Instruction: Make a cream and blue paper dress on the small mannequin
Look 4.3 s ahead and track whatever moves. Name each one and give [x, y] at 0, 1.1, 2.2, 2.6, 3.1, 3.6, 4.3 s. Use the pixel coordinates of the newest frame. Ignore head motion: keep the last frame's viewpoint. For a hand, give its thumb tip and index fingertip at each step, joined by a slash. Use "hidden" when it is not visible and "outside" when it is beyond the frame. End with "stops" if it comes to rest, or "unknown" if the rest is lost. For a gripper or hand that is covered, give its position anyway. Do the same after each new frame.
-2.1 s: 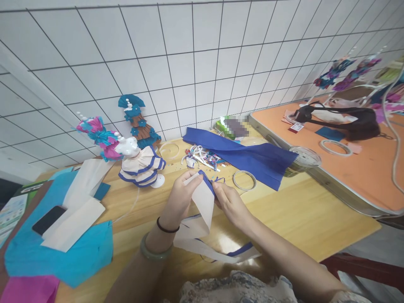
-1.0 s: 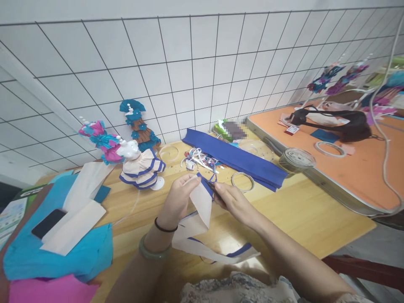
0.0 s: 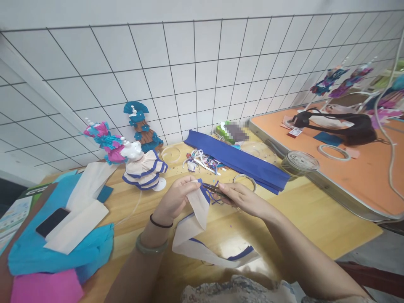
cream paper strip with blue edge: [187, 231] [187, 231] [185, 234] [185, 233] [186, 233] [184, 235] [184, 254]
yellow and black thread snips: [218, 191] [222, 187] [209, 193] [208, 191] [208, 191] [209, 193] [218, 200]
thin blue paper trimming: [216, 197] [216, 195] hidden hidden hidden hidden [218, 221]
left hand: [202, 184]/[199, 189] [197, 179]/[196, 183] [204, 182]/[203, 189] [205, 182]/[203, 188] [205, 182]/[204, 189] [206, 184]/[205, 192] [211, 206]/[206, 212]
right hand: [220, 184]/[226, 204] [222, 179]/[229, 200] [212, 182]/[213, 201] [212, 183]/[208, 198] [212, 183]/[207, 196] [212, 184]/[208, 198] [209, 196]/[216, 203]

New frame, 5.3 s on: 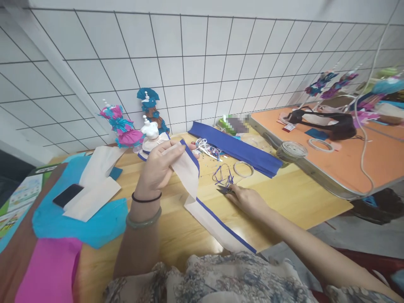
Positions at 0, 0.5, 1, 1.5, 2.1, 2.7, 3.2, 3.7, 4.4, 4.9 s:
cream paper strip with blue edge: [197, 206] [191, 210] [179, 206] [165, 201] [154, 194] [165, 169] [171, 180] [159, 211] [170, 205] [163, 205]
yellow and black thread snips: [226, 191] [235, 195] stops
left hand: [188, 146]/[189, 150] [188, 149]/[187, 153] [177, 147]/[181, 151] [138, 143]/[140, 149] [74, 146]/[87, 150] unknown
right hand: [230, 195]/[230, 191] [194, 178]/[192, 185] [182, 181]/[179, 182] [204, 178]/[205, 179] [187, 204]/[181, 205] [246, 179]/[244, 177] [258, 199]/[256, 201] [230, 218]/[231, 222] [213, 232]/[219, 237] [204, 229]/[206, 235]

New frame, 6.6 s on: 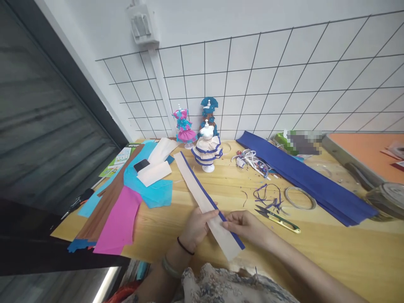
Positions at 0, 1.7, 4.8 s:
cream paper strip with blue edge: [206, 202] [264, 232] [227, 188]
left hand: [220, 211]/[217, 205] [212, 171]/[207, 166] [226, 168]/[222, 171]
right hand: [221, 223]/[229, 236] [317, 230]/[311, 211] [251, 164]/[246, 154]

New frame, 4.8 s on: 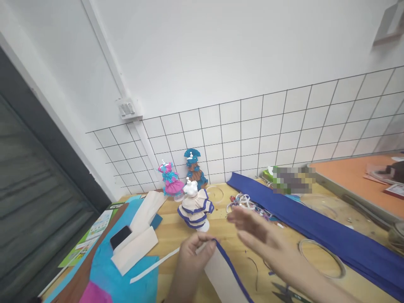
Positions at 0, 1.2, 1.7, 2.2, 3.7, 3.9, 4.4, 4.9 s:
cream paper strip with blue edge: [224, 278] hidden [290, 282] [249, 282] [233, 251] [229, 250] [228, 252] [226, 249]
small mannequin in cream and blue skirt: [195, 208] [199, 210] [212, 235] [204, 243] [198, 249] stops
left hand: [217, 242]/[215, 243] [200, 192]/[180, 177] [204, 212]/[186, 187] [204, 221]/[193, 195] [191, 220]/[198, 203] [190, 224]/[199, 207] [192, 225]/[199, 210] [192, 226]/[198, 211]

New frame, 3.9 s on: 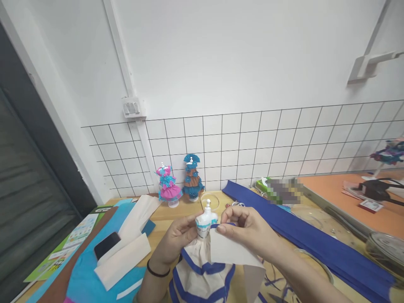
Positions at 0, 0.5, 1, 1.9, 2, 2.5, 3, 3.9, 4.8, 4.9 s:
small mannequin in cream and blue skirt: [202, 261] [203, 262] [203, 260] [202, 263] [202, 263] [203, 264] [204, 263] [205, 264] [216, 264] [217, 264]
left hand: [198, 229]/[206, 211] [199, 230]/[205, 215] [198, 231]/[204, 216] [200, 237]/[206, 223] [200, 238]/[206, 223] [201, 238]/[205, 224] [201, 239]/[205, 224] [202, 240]/[207, 225] [216, 236]/[218, 221] [216, 237]/[220, 224]
right hand: [216, 230]/[222, 229] [214, 232]/[221, 228] [213, 231]/[220, 229] [213, 241]/[221, 235] [213, 240]/[222, 236] [214, 235]/[222, 236] [215, 236]/[223, 236] [215, 233]/[224, 236] [221, 231]/[225, 236] [223, 232]/[226, 237]

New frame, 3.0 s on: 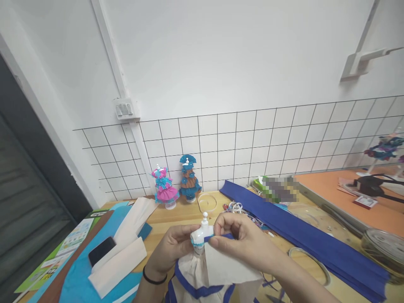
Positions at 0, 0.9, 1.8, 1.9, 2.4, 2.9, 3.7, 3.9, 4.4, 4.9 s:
cream paper strip with blue edge: [232, 266] [234, 267] [235, 261] [235, 262] [240, 272] [241, 277] [240, 277] [240, 276] [239, 276] [238, 272]
small mannequin in cream and blue skirt: [198, 269] [200, 271] [212, 269] [212, 270] [214, 274] [216, 276] [219, 276] stops
left hand: [195, 244]/[199, 228] [196, 245]/[202, 229] [210, 241]/[214, 224] [210, 241]/[215, 227] [211, 242]/[215, 223] [213, 244]/[219, 229] [216, 248]/[223, 235] stops
right hand: [209, 242]/[217, 241] [208, 238]/[218, 241] [215, 235]/[220, 240] [218, 237]/[220, 241] [225, 245]/[225, 248] [229, 246]/[232, 259] [228, 253]/[222, 258] [229, 252]/[227, 256] [229, 250]/[228, 259] [230, 246]/[228, 253]

